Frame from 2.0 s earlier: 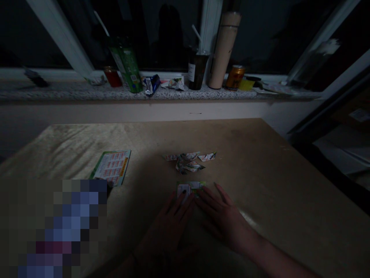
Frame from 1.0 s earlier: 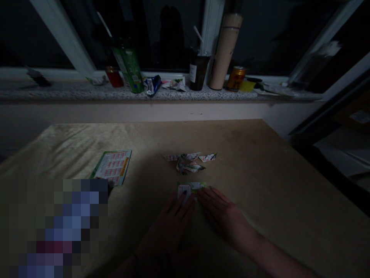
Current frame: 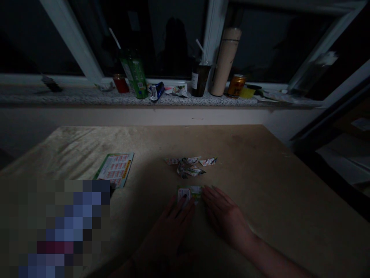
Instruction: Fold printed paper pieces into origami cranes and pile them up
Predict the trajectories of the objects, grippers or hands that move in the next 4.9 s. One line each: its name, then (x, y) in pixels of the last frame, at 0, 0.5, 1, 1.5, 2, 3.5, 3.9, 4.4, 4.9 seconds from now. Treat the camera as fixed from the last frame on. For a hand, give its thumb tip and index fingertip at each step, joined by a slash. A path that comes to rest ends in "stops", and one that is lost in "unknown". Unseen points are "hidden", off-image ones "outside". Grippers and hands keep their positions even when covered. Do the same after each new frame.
green and white printed paper piece: (192, 195) (192, 195) (191, 195) (190, 197) (191, 204) (197, 204) (196, 203) (191, 206) (189, 206)
left hand: (198, 255)/(198, 207) (197, 254)/(198, 208) (196, 252)/(198, 207) (189, 232)/(196, 209) (184, 218)/(191, 208) (194, 240)/(200, 203) (195, 240)/(198, 201) (193, 238)/(192, 199) (183, 222)/(190, 194)
right hand: (208, 209)/(199, 197) (210, 204)/(201, 196) (206, 201)/(200, 195) (204, 205)/(194, 196) (205, 208)/(199, 203) (209, 199)/(211, 201) (205, 208)/(198, 202) (202, 225)/(190, 212) (200, 233)/(187, 210)

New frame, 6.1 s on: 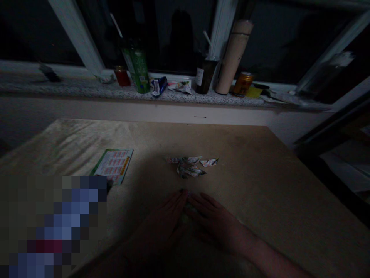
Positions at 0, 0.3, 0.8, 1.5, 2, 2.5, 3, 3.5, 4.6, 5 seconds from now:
left hand: (183, 226)/(189, 198) (185, 239)/(192, 202) (175, 258)/(187, 213) (176, 255)/(187, 215) (178, 257)/(187, 216) (176, 262)/(188, 217) (177, 265)/(188, 216) (177, 262)/(189, 216) stops

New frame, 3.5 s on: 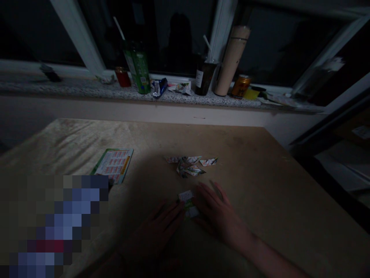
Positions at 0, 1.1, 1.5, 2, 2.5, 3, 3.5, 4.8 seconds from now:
left hand: (177, 259)/(189, 214) (180, 259)/(189, 215) (179, 257)/(188, 214) (175, 248)/(186, 208) (189, 231)/(198, 199) (193, 237)/(198, 200) (192, 231)/(197, 199) (179, 196)/(184, 191)
right hand: (199, 220)/(192, 200) (203, 222)/(196, 219) (201, 223)/(195, 220) (201, 223)/(196, 220) (202, 222)/(197, 221) (195, 214)/(200, 217) (186, 229)/(191, 209) (196, 209)/(192, 210)

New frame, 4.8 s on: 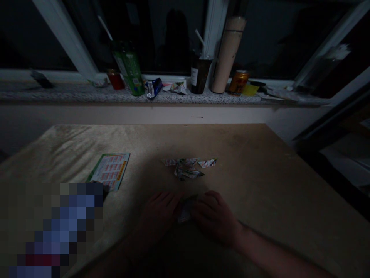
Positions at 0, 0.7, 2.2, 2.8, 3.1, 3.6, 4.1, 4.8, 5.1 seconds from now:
green and white printed paper piece: (187, 209) (185, 202) (189, 200) stops
left hand: (177, 202)/(183, 195) (179, 202)/(187, 194) (183, 245)/(190, 209) (187, 251)/(193, 206) (187, 252)/(195, 209) (189, 254)/(195, 210) unknown
right hand: (195, 215)/(191, 216) (194, 222)/(185, 217) (202, 213)/(197, 210) (198, 196)/(203, 197) (197, 195)/(201, 194) (198, 194)/(200, 195) (198, 194)/(198, 192) stops

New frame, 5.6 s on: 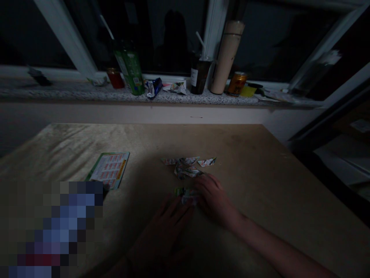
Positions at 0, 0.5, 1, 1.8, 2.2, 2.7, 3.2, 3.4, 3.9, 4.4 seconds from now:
right hand: (198, 197)/(193, 188) (202, 228)/(192, 208) (203, 227)/(195, 208) (205, 222)/(197, 206) (204, 220)/(196, 205) (201, 223)/(191, 209) (196, 226)/(187, 213) (200, 226)/(189, 212) (202, 223)/(194, 210) (205, 218)/(199, 202)

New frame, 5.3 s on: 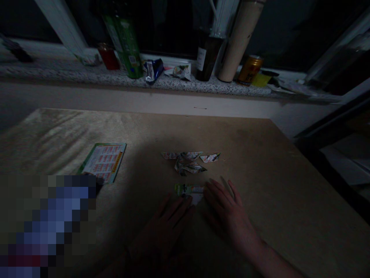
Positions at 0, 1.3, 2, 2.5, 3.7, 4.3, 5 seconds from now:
left hand: (190, 253)/(197, 210) (188, 257)/(200, 213) (188, 248)/(196, 209) (190, 240)/(195, 204) (185, 245)/(194, 206) stops
right hand: (208, 210)/(202, 192) (201, 194)/(196, 182) (199, 198)/(191, 191) (200, 204)/(188, 193) (202, 210)/(190, 198) (199, 212)/(189, 198) (198, 215)/(193, 194)

